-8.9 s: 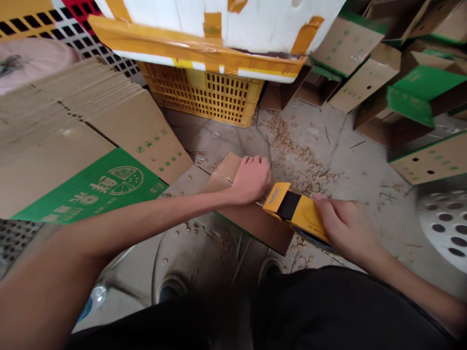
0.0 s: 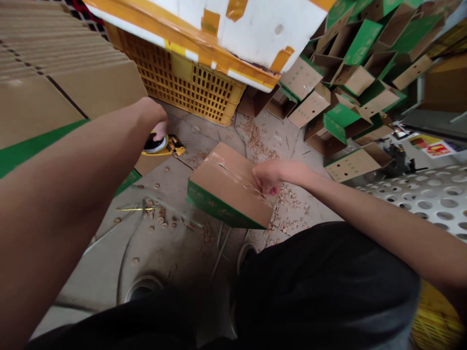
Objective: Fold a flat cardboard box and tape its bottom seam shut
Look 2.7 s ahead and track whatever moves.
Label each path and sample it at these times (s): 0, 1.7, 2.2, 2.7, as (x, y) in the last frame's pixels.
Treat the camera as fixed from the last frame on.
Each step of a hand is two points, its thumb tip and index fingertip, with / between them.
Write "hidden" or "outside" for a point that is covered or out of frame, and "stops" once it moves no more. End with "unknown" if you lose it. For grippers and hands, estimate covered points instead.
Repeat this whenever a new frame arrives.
brown and green cardboard box: (231, 187) (233, 190) (234, 193) (243, 208)
right hand: (268, 196)/(271, 195) (226, 170)/(208, 161) (225, 177)/(205, 160) (225, 199)/(211, 174)

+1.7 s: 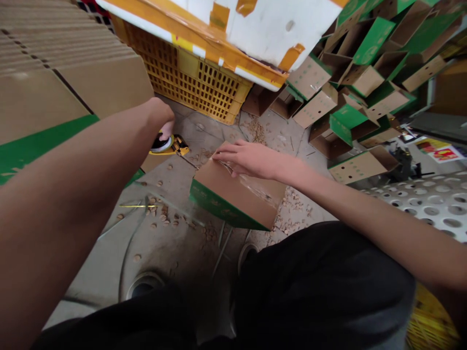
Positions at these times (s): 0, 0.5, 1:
brown and green cardboard box: (238, 191) (238, 193) (247, 209)
right hand: (231, 170)/(213, 160) (229, 178)/(210, 159) (230, 199)/(215, 174)

